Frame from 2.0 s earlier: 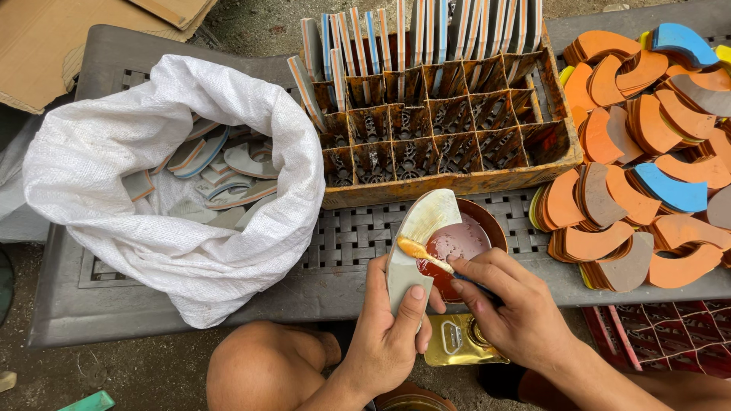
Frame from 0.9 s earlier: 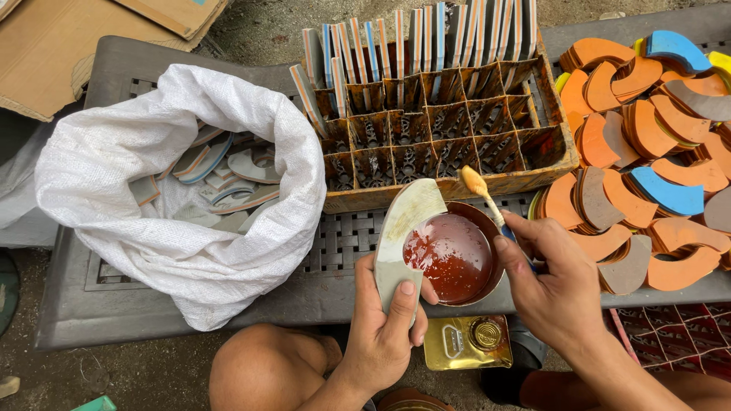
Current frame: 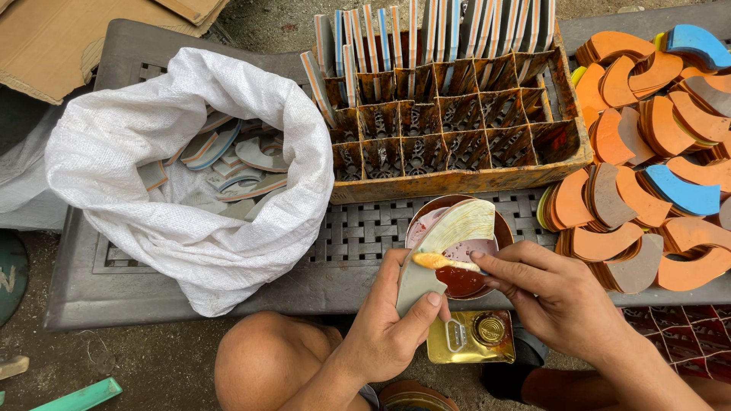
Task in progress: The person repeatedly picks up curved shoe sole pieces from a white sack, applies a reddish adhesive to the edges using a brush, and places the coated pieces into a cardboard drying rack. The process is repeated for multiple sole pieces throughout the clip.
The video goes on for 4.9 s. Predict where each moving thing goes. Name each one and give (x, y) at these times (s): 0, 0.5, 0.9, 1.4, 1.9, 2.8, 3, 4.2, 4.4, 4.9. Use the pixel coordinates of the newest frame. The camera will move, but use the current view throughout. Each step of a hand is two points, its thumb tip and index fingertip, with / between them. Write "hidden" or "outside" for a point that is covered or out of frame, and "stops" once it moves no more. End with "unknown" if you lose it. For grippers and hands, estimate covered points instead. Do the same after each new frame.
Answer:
toothbrush used as glue brush: (473, 267) (481, 265) (470, 264) (481, 263) (499, 218) (517, 240) (492, 278) (537, 292) (542, 247) (545, 275)
curved grey layered sole piece: (426, 252) (418, 252) (412, 246) (410, 245) (408, 238) (442, 262) (442, 265) (463, 291) (466, 289) (454, 282)
left hand: (435, 294)/(434, 269) (431, 291)/(429, 265) (425, 287)/(423, 262) (425, 287)/(421, 260) (423, 284)/(418, 260) (413, 299)/(413, 265) (414, 301)/(414, 267) (414, 312)/(429, 284) (410, 314)/(430, 286) (414, 306)/(420, 279)
right hand: (506, 287)/(482, 257) (518, 282)/(490, 255) (510, 284)/(481, 255) (523, 282)/(487, 250) (508, 252)/(506, 218) (540, 266)/(533, 239) (519, 299)/(502, 264) (565, 302)/(544, 273) (572, 267)/(563, 243) (566, 288)/(554, 259)

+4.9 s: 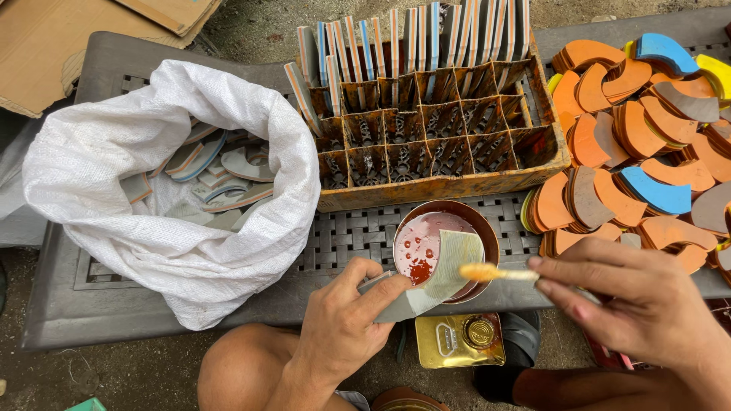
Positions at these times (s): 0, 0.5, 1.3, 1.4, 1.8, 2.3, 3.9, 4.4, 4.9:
toothbrush used as glue brush: (528, 275) (488, 273) (458, 291) (468, 299) (477, 295) (481, 274) hidden (653, 215) (650, 214)
curved grey layered sole piece: (441, 284) (428, 269) (425, 267) (426, 268) (428, 270) (421, 269) (289, 65) (304, 89) (316, 99)
left hand: (402, 309)/(407, 282) (393, 307)/(392, 266) (384, 306)/(387, 263) (384, 305)/(387, 264) (382, 302)/(387, 266) (381, 303)/(383, 263) (286, 70)/(287, 11) (301, 75)/(313, 29) (308, 96)/(328, 43)
right hand: (548, 287)/(536, 259) (516, 299)/(503, 268) (495, 314)/(473, 281) (493, 317)/(473, 286) (500, 312)/(480, 285) (509, 297)/(495, 271) unknown

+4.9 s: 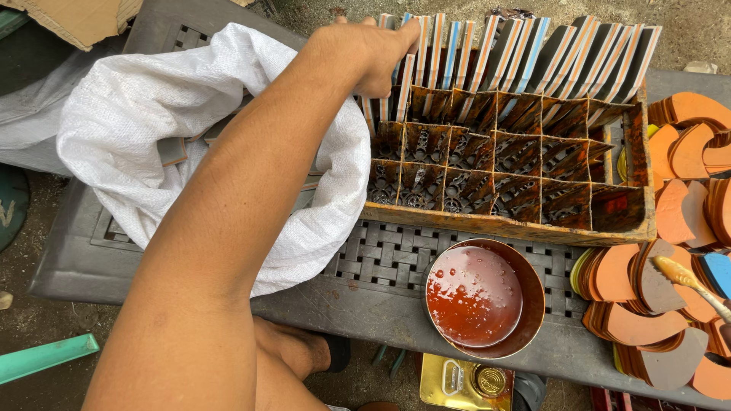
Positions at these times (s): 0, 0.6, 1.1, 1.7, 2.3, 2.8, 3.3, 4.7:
toothbrush used as glue brush: (710, 300) (703, 296) (701, 299) (696, 300) (693, 298) (691, 297) hidden (541, 323)
curved grey layered sole piece: (283, 159) (283, 159) (283, 159) (283, 159) (283, 159) (283, 159) (283, 159) (378, 379)
left hand: (375, 95)/(412, 40) (378, 106)/(418, 36) (385, 93)/(413, 36) (387, 99)/(408, 36) (374, 98)/(410, 40) (392, 66)/(396, 14) (239, 173)/(241, 158) (380, 402)/(371, 363)

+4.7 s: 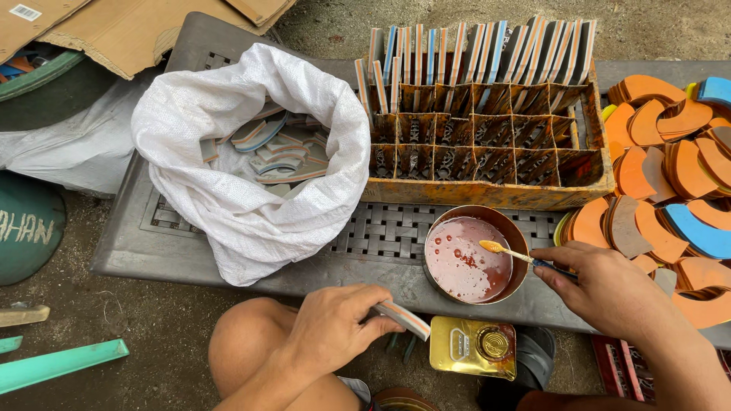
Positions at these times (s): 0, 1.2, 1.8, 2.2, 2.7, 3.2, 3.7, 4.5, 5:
toothbrush used as glue brush: (527, 258) (490, 277) (481, 294) (505, 280) (535, 246) (493, 243) (504, 225) (505, 226) (488, 247)
curved grey layered sole piece: (391, 311) (384, 229) (386, 232) (384, 227) (429, 231) (442, 233) (438, 228) (427, 222) (440, 234)
left hand: (394, 327)/(384, 299) (398, 248)/(395, 208) (396, 256)/(397, 205) (392, 246)/(393, 227) (435, 255)/(433, 252) (448, 267)/(447, 262) (444, 267)/(444, 259) (437, 261)/(434, 253) (449, 270)/(443, 261)
right hand: (536, 271)/(536, 250) (505, 275)/(499, 267) (491, 321)/(486, 288) (543, 303)/(524, 293) (544, 267)/(547, 241) (505, 266)/(503, 240) (506, 251)/(512, 227) (509, 250)/(518, 226) (502, 270)/(498, 243)

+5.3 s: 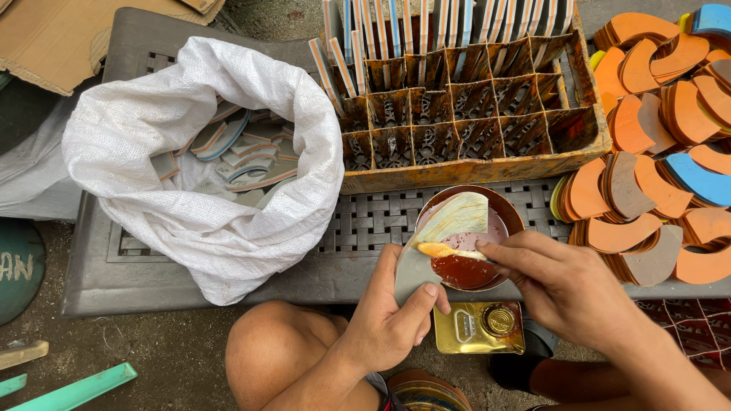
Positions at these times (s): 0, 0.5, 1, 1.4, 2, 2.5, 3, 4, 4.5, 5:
toothbrush used as glue brush: (476, 255) (505, 254) (502, 248) (469, 231) (528, 239) (534, 228) (554, 255) (520, 245) (468, 265) (476, 281)
curved grey layered sole piece: (423, 244) (429, 249) (414, 239) (413, 235) (445, 257) (445, 257) (466, 284) (445, 259) (434, 244) (431, 248)
left hand: (432, 284)/(426, 270) (438, 288)/(434, 270) (428, 276)/(422, 267) (428, 275)/(422, 263) (412, 291)/(415, 255) (407, 296)/(417, 256) (406, 302)/(431, 273) (397, 293)/(408, 255) (398, 287)/(394, 241) (394, 283)/(393, 244)
right hand: (507, 276)/(485, 247) (546, 279)/(508, 245) (528, 272)/(512, 242) (489, 264)/(480, 232) (552, 258)/(546, 232) (556, 255)/(547, 232) (577, 270)/(564, 243) (538, 266)/(535, 241) (492, 286)/(483, 256) (505, 301)/(482, 270)

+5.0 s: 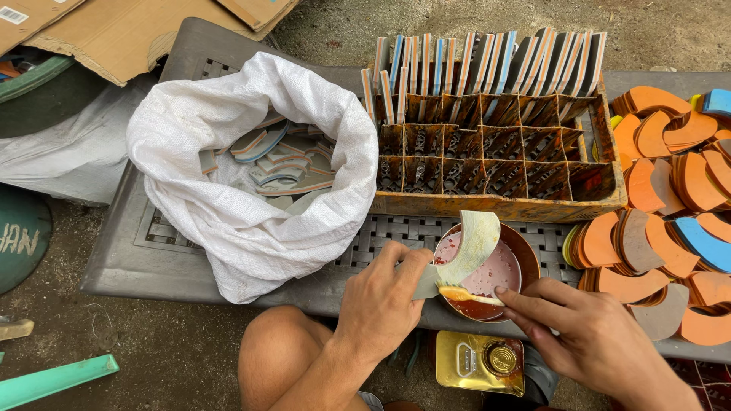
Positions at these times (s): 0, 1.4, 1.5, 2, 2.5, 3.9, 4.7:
toothbrush used as glue brush: (497, 301) (565, 238) (534, 271) (687, 216) (663, 234) (645, 233) (635, 241)
curved grey layered sole piece: (460, 264) (465, 269) (468, 273) (389, 152) (417, 68) (393, 94) (403, 102)
left hand: (419, 294)/(425, 255) (423, 295)/(426, 263) (426, 299)/(431, 267) (379, 180)/(356, 117) (416, 72)/(412, 41) (404, 98)/(395, 83) (399, 101)/(391, 87)
right hand: (524, 323)/(504, 291) (570, 261)/(569, 235) (555, 278)/(550, 251) (691, 236)/(697, 222) (674, 256)/(677, 238) (653, 253)/(655, 230) (646, 255)/(648, 236)

